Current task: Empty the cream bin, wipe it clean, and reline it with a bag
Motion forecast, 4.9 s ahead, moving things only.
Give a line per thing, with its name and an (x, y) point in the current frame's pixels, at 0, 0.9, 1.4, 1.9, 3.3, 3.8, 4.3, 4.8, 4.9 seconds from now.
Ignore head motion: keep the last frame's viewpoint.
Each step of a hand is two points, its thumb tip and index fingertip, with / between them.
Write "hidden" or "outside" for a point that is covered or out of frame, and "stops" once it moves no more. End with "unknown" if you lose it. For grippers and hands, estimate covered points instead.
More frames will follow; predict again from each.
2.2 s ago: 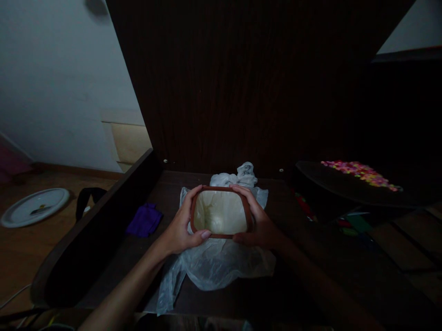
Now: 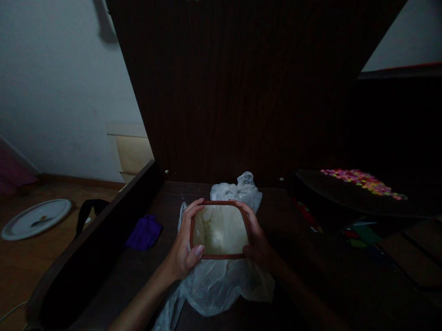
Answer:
white plastic liner bag: (219, 274) (212, 271) (215, 268) (216, 264) (223, 268) (224, 269) (226, 274) stops
left hand: (203, 249)/(205, 209) (217, 280)/(210, 217) unknown
right hand: (244, 252)/(236, 203) (231, 280)/(225, 225) (244, 275)/(232, 216) (237, 279)/(231, 217) (259, 278)/(249, 207) (235, 259)/(236, 200) (247, 231)/(247, 216) (244, 224)/(238, 212) (245, 224)/(240, 213)

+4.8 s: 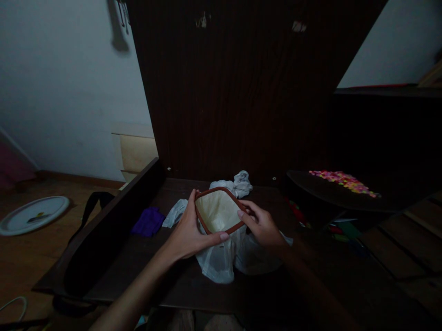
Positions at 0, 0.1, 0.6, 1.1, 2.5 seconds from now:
cream bin: (220, 221) (222, 221) (226, 218) (226, 223) (228, 227)
brown bin rim ring: (220, 211) (223, 211) (228, 212) (227, 219) (231, 227)
white plastic liner bag: (223, 253) (224, 253) (235, 246) (235, 252) (239, 246)
left hand: (224, 237)/(197, 189) (224, 239)/(201, 185) (222, 250)/(209, 179) (223, 252)/(219, 199) (223, 255)/(226, 210)
right hand: (238, 211)/(234, 203) (239, 211)/(236, 203) (248, 216)/(245, 204) (247, 218)/(243, 207) unknown

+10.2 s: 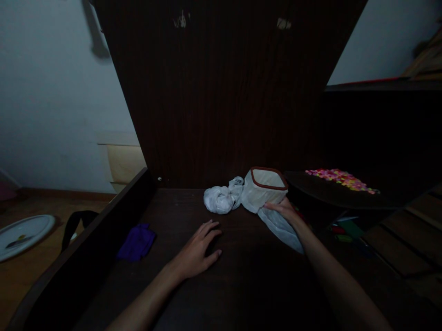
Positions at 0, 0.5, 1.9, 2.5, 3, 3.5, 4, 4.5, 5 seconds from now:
left hand: (219, 253)/(223, 235) (210, 238)/(213, 223) (194, 226)/(197, 212) (202, 231)/(205, 220) (209, 240)/(211, 222) (207, 244)/(211, 224) stops
right hand: (264, 204)/(267, 191) (277, 195)/(284, 177) (202, 225)/(197, 210) (232, 238)/(224, 225) (226, 236)/(220, 222) (229, 240)/(222, 224) stops

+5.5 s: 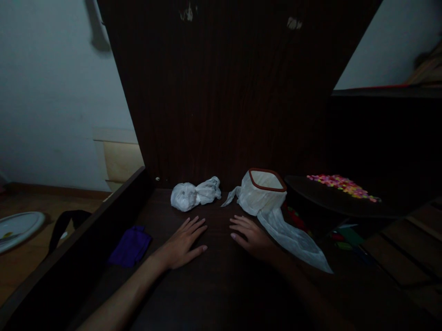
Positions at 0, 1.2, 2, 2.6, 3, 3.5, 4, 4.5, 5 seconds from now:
cream bin: (263, 193) (260, 196) (218, 236) (222, 242) (222, 245) (222, 244) (224, 243) (224, 242) (225, 239)
brown bin rim ring: (267, 180) (266, 188) (219, 227) (224, 234) (224, 236) (223, 236) (229, 232) (229, 223) (232, 221)
white plastic liner bag: (266, 205) (254, 208) (223, 262) (226, 273) (226, 278) (225, 277) (226, 273) (226, 267) (227, 265)
left hand: (206, 249)/(209, 228) (205, 248)/(208, 225) (210, 268)/(199, 212) (214, 278)/(202, 217) (212, 279)/(205, 217) (211, 279)/(204, 216) (211, 279)/(204, 216) (210, 274)/(201, 215) (212, 276)/(202, 215)
right hand: (233, 235)/(227, 228) (254, 197)/(264, 210) (230, 259)/(234, 244) (236, 276)/(244, 203) (238, 278)/(245, 209) (238, 275)/(238, 214) (247, 266)/(240, 224) (258, 247)/(241, 223) (266, 233)/(249, 224)

